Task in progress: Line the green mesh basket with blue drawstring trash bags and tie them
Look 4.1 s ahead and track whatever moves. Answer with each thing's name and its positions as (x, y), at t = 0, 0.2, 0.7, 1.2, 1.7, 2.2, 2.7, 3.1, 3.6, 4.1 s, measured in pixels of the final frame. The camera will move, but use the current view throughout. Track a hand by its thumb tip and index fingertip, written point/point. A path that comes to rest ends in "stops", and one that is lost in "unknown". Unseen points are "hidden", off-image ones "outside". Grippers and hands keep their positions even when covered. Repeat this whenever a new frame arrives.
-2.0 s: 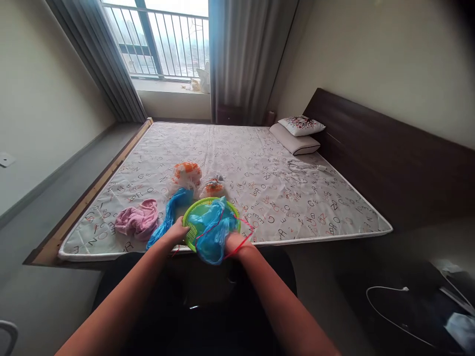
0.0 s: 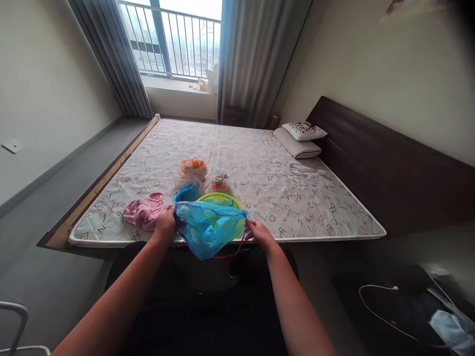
blue drawstring trash bag: (209, 227) (211, 230) (217, 231) (216, 221) (218, 227) (214, 230) (215, 218) (215, 225) (213, 230) (212, 228)
green mesh basket: (220, 214) (220, 214) (220, 214) (220, 214) (220, 214) (220, 214) (220, 214) (216, 221) (213, 229) (211, 231)
left hand: (180, 206)/(179, 209) (184, 217)/(180, 213) (198, 215)/(201, 213) unknown
right hand: (243, 218)/(245, 224) (245, 217)/(246, 221) (243, 218)/(245, 219) (240, 224)/(244, 218) (247, 221)/(242, 224) (247, 222)/(247, 230) (244, 203)/(243, 201) (230, 203)/(231, 204) (225, 213)/(225, 215) (240, 210)/(236, 214)

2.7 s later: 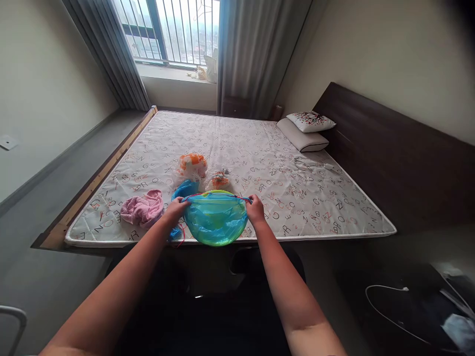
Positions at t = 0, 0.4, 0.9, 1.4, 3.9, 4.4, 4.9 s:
blue drawstring trash bag: (215, 219) (215, 225) (213, 231) (212, 229) (196, 233) stops
green mesh basket: (216, 218) (216, 224) (213, 233) (211, 234) (200, 226) stops
small white and orange plastic bag: (220, 179) (220, 179) (220, 179) (220, 179) (191, 268) (215, 260) (177, 254)
left hand: (191, 203)/(188, 201) (200, 203)/(201, 204) (201, 210)/(204, 215) unknown
right hand: (246, 201)/(245, 199) (231, 201)/(232, 202) (226, 213)/(226, 214) (242, 209)/(238, 213) (199, 283)/(191, 239) (209, 273)/(218, 252) (168, 293)/(173, 258)

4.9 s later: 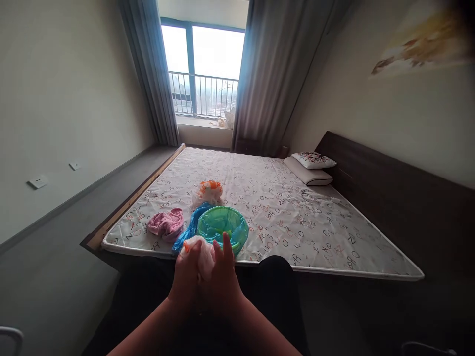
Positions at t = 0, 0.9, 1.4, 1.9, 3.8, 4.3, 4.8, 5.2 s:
blue drawstring trash bag: (223, 227) (223, 227) (223, 227) (224, 229) (225, 225) (233, 215) (230, 211) (233, 207)
green mesh basket: (223, 229) (223, 229) (223, 229) (223, 231) (223, 232) (232, 222) (228, 218) (229, 212)
small white and orange plastic bag: (200, 255) (219, 253) (231, 210) stops
left hand: (201, 241)/(200, 248) (223, 252)/(227, 249) (216, 226)/(215, 216) (206, 237)/(200, 234) (204, 229)/(204, 234) (216, 225)/(216, 228) unknown
right hand: (195, 280)/(202, 250) (224, 231)/(217, 229) (238, 230)/(231, 228) (240, 241)/(238, 237) (242, 234)/(238, 239) (249, 224)/(246, 225) (248, 216)/(251, 219) (250, 211)/(256, 209)

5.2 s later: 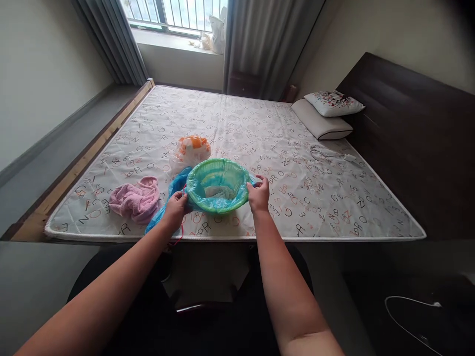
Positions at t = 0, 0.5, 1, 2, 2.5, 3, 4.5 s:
blue drawstring trash bag: (218, 187) (216, 179) (212, 175) (218, 181) (215, 187) (210, 176) (199, 181)
left hand: (191, 192)/(186, 194) (191, 180)/(189, 181) (194, 183)/(188, 180) (175, 180)/(178, 175) (185, 190)/(188, 187) (156, 164)/(157, 167) (217, 193)/(218, 195)
right hand: (247, 181)/(255, 177) (244, 178)/(250, 169) (247, 168)/(249, 164) (265, 163)/(255, 167) (240, 178)/(241, 175) (259, 161)/(259, 161) (220, 179)/(218, 181)

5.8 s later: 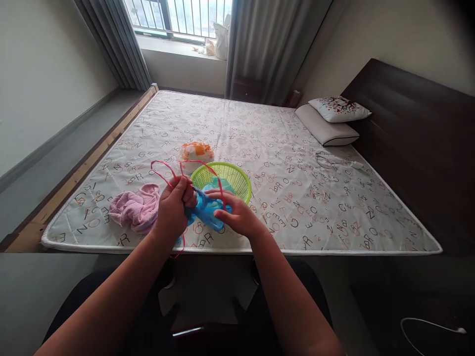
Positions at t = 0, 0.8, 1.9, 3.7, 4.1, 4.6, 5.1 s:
blue drawstring trash bag: (209, 206) (228, 215) (217, 198) (213, 209) (214, 208) (217, 204) (215, 202)
left hand: (192, 175)/(191, 185) (230, 206)/(228, 214) (202, 180)/(201, 190) (230, 210)/(227, 207) (227, 212)/(228, 202) (224, 204)/(222, 200) (226, 214)/(228, 218)
right hand: (210, 212)/(206, 198) (229, 192)/(219, 181) (209, 215)/(219, 220) (223, 191)/(227, 196) (216, 195)/(225, 197) (230, 186)/(239, 191) (235, 183)/(240, 188)

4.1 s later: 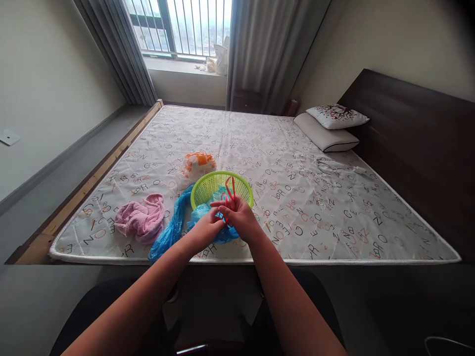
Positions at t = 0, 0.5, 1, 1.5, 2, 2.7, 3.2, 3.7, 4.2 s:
blue drawstring trash bag: (217, 218) (219, 213) (218, 212) (223, 215) (224, 222) (224, 217) (225, 216) (222, 209) (218, 218)
left hand: (229, 221)/(230, 211) (226, 214)/(224, 209) (228, 223)/(230, 228) (221, 213)/(229, 210) (227, 212)/(230, 210) (230, 217)/(228, 222) (222, 203)/(220, 205) (213, 199)/(215, 202) (220, 211)/(220, 215)
right hand: (218, 205)/(227, 206) (232, 196)/(240, 201) (236, 193)/(242, 197) (240, 189)/(239, 196) (225, 200)/(222, 201) (223, 212)/(219, 209) (237, 195)/(237, 195) (209, 226)/(214, 226) (221, 214)/(215, 204)

